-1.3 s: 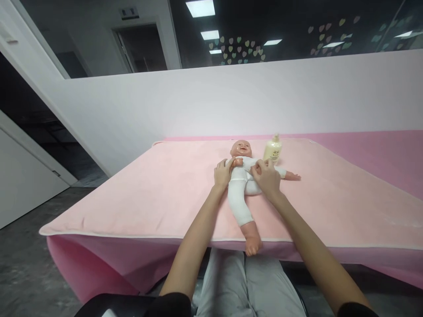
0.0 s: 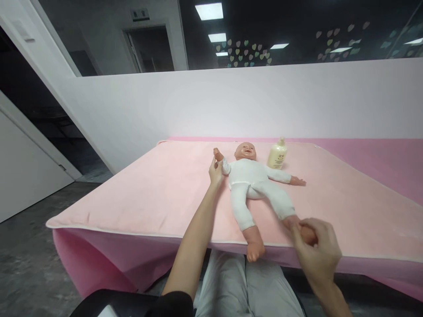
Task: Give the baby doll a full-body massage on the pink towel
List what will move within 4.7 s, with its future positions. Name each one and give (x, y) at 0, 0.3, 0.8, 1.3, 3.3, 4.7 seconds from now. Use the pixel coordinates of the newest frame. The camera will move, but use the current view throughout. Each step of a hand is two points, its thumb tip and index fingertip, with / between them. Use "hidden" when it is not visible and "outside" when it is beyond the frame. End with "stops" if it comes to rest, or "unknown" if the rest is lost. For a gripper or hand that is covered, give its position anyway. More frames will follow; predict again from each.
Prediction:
left hand: (221, 161)/(216, 154) (239, 169)/(243, 162) (237, 168)/(237, 158) (203, 168)/(203, 167) unknown
right hand: (293, 221)/(301, 224) (265, 174)/(267, 176) (268, 188)/(272, 190) (285, 240)/(293, 241) (283, 236)/(290, 236) (297, 243)/(298, 242)

